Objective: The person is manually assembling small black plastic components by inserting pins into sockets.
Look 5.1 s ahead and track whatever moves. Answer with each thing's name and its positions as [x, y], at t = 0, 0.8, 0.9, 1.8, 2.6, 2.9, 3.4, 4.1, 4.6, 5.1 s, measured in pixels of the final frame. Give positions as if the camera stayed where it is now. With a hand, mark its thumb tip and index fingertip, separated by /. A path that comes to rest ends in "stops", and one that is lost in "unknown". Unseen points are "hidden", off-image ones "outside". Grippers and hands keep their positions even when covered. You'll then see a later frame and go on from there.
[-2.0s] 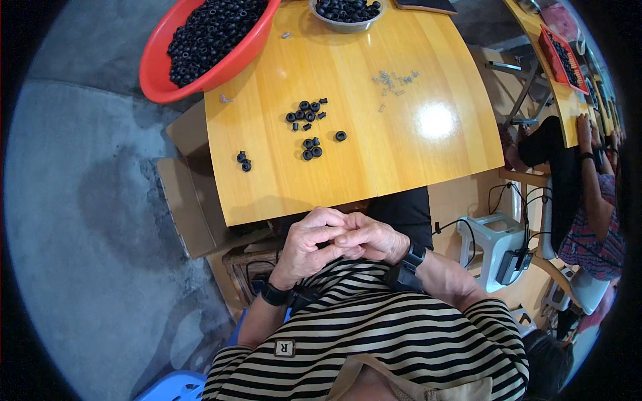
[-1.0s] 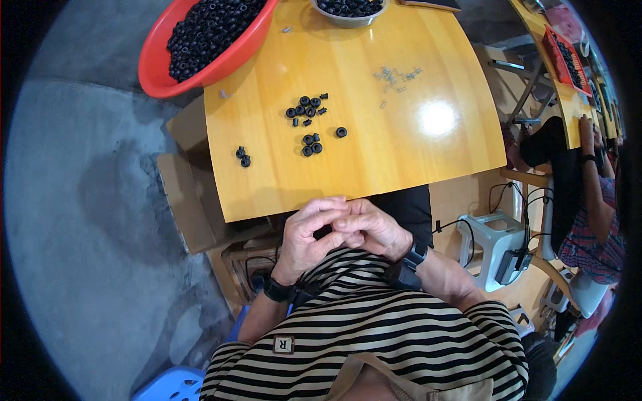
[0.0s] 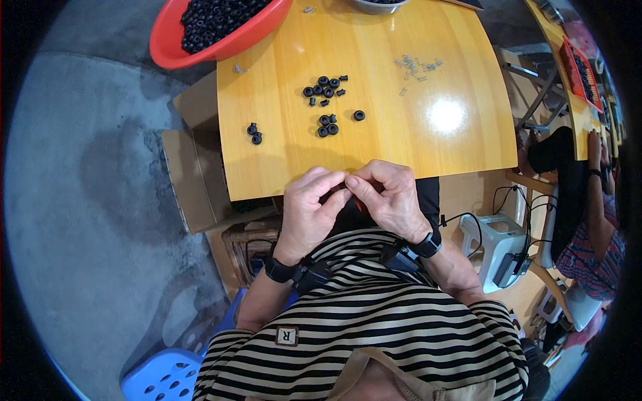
black round plastic socket: hidden [341, 174] [341, 172] [341, 170] [353, 176] [352, 174] [354, 174] stops
small black plastic pin: hidden hidden [348, 171] [359, 169] [365, 172] [366, 168] [368, 171] [366, 175] stops
small metal spring: hidden hidden hidden [343, 170] [356, 174] [354, 173] [357, 173] hidden hidden hidden
left hand: [347, 190]/[345, 175] [344, 180]/[343, 168] [344, 180]/[343, 165] [345, 182]/[342, 159] [354, 188]/[353, 164] [352, 187]/[351, 163] [354, 188]/[353, 164] stops
right hand: [349, 180]/[354, 184] [353, 170]/[355, 172] [355, 170]/[352, 170] [366, 171]/[354, 164] [369, 177]/[365, 164] [370, 174]/[366, 162] [371, 178]/[368, 166] [368, 182]/[367, 171] stops

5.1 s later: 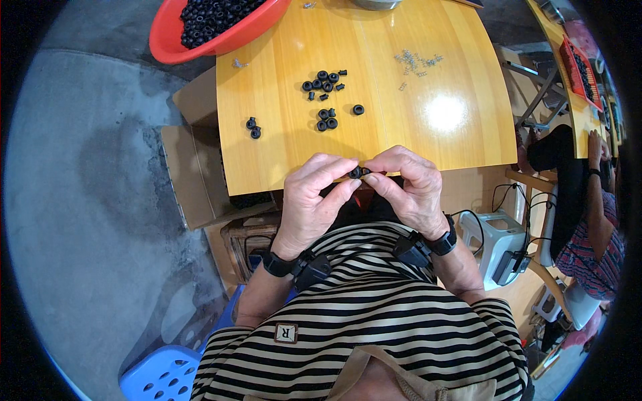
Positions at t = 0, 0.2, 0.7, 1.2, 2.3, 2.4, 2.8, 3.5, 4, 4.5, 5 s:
left hand: [356, 181]/[354, 162] [355, 181]/[353, 161] [355, 184]/[355, 163] [363, 188]/[364, 167] [369, 208]/[368, 194] [368, 208]/[367, 194] [364, 213]/[363, 200] [360, 225]/[361, 209] [358, 218]/[359, 203] [348, 194]/[350, 176] [351, 191]/[347, 173]
right hand: [368, 178]/[369, 167] [369, 179]/[368, 167] [368, 181]/[367, 171] [370, 180]/[370, 168] [360, 205]/[356, 204] [358, 206]/[356, 204] [351, 204]/[348, 203] [351, 214]/[352, 217] [352, 207]/[352, 211] [348, 185]/[352, 192] [350, 180]/[354, 190]

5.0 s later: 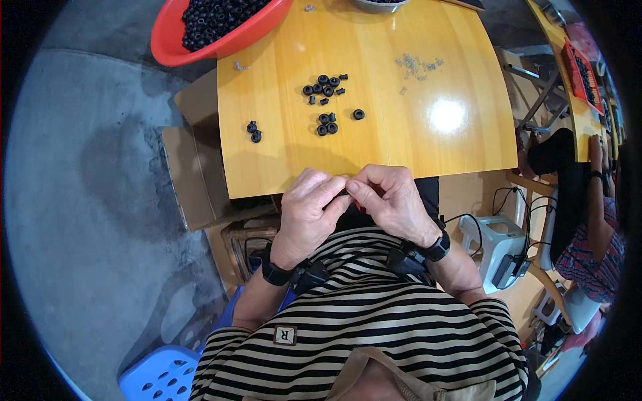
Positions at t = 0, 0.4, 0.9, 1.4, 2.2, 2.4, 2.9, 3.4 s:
small black plastic pin: [332, 117] [332, 117] [332, 117] [332, 117] [332, 117] [332, 117] [352, 118] [377, 119]
left hand: [350, 196]/[347, 178] [343, 177]/[338, 161] [341, 171]/[337, 152] [342, 171]/[338, 151] [337, 178]/[331, 161] [334, 180]/[328, 162] [333, 179]/[328, 160] [338, 183]/[333, 162]
right hand: [349, 185]/[353, 195] [347, 162]/[347, 166] [381, 102]/[380, 91] [387, 103]/[388, 92] [361, 121]/[358, 115] [348, 123]/[341, 115] [343, 120]/[337, 115] [377, 126]/[373, 117]

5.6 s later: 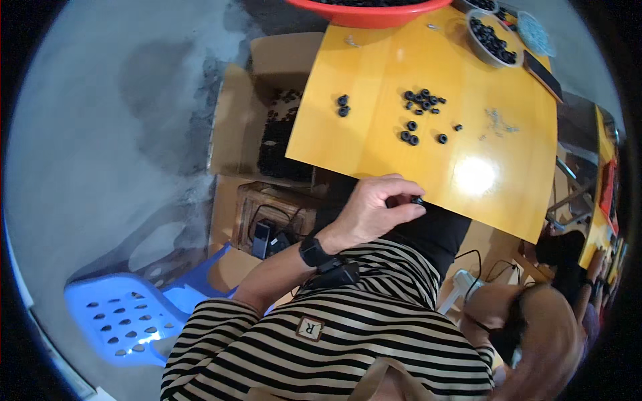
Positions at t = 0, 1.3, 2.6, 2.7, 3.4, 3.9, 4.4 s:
small black plastic pin: hidden [450, 195] [438, 194] [437, 194] [432, 195] [431, 198] [427, 199]
left hand: [418, 210]/[421, 196] [418, 205]/[426, 183] [421, 204]/[428, 182] [421, 205]/[428, 183] [418, 202]/[425, 184] [417, 205]/[424, 185] [413, 205]/[423, 189]
right hand: [544, 359]/[535, 356] [456, 200]/[450, 189] [438, 201]/[440, 189] [437, 200]/[439, 189] [430, 204]/[435, 193] [430, 207]/[432, 197] [428, 207]/[431, 198]

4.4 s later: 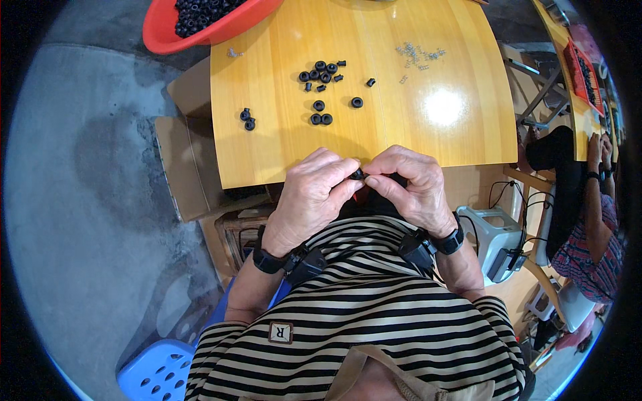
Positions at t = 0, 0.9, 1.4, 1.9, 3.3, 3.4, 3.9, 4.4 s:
black round plastic socket: [357, 174] [367, 181] hidden hidden [347, 177] [345, 175] [340, 174] [332, 156]
small black plastic pin: [364, 175] hidden hidden hidden hidden hidden [353, 171] [361, 149]
small metal spring: hidden hidden hidden hidden hidden hidden [344, 174] [334, 156]
left hand: [354, 186]/[356, 166] [366, 191]/[370, 169] [364, 195]/[367, 180] [359, 197]/[359, 179] [348, 187]/[350, 163] [348, 187]/[349, 162] [343, 183]/[342, 160] [337, 168]/[337, 147]
right hand: [369, 182]/[369, 173] [369, 184]/[367, 182] [355, 197]/[365, 195] [349, 189]/[361, 190] [350, 179]/[347, 181] [348, 181]/[347, 177] [358, 178]/[357, 169] [369, 152]/[364, 145]

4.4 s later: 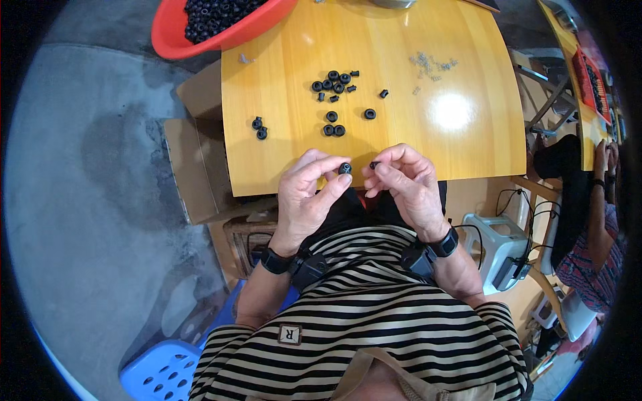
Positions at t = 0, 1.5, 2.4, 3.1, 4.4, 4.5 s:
black round plastic socket: [344, 168] [338, 117] [342, 167] [365, 189] hidden hidden
small black plastic pin: [374, 164] [397, 127] [401, 72] stops
small metal spring: [346, 168] [374, 142] [396, 152] [393, 181] [378, 181] [379, 180]
left hand: [349, 180]/[349, 159] [337, 125]/[339, 110] [345, 178]/[343, 154] [361, 198]/[369, 179] [371, 187]/[374, 176] [370, 187]/[374, 175]
right hand: [381, 165]/[376, 158] [390, 140]/[392, 136] [398, 156]/[395, 153] [401, 181]/[387, 173] [387, 183]/[383, 176] [391, 180]/[386, 175]

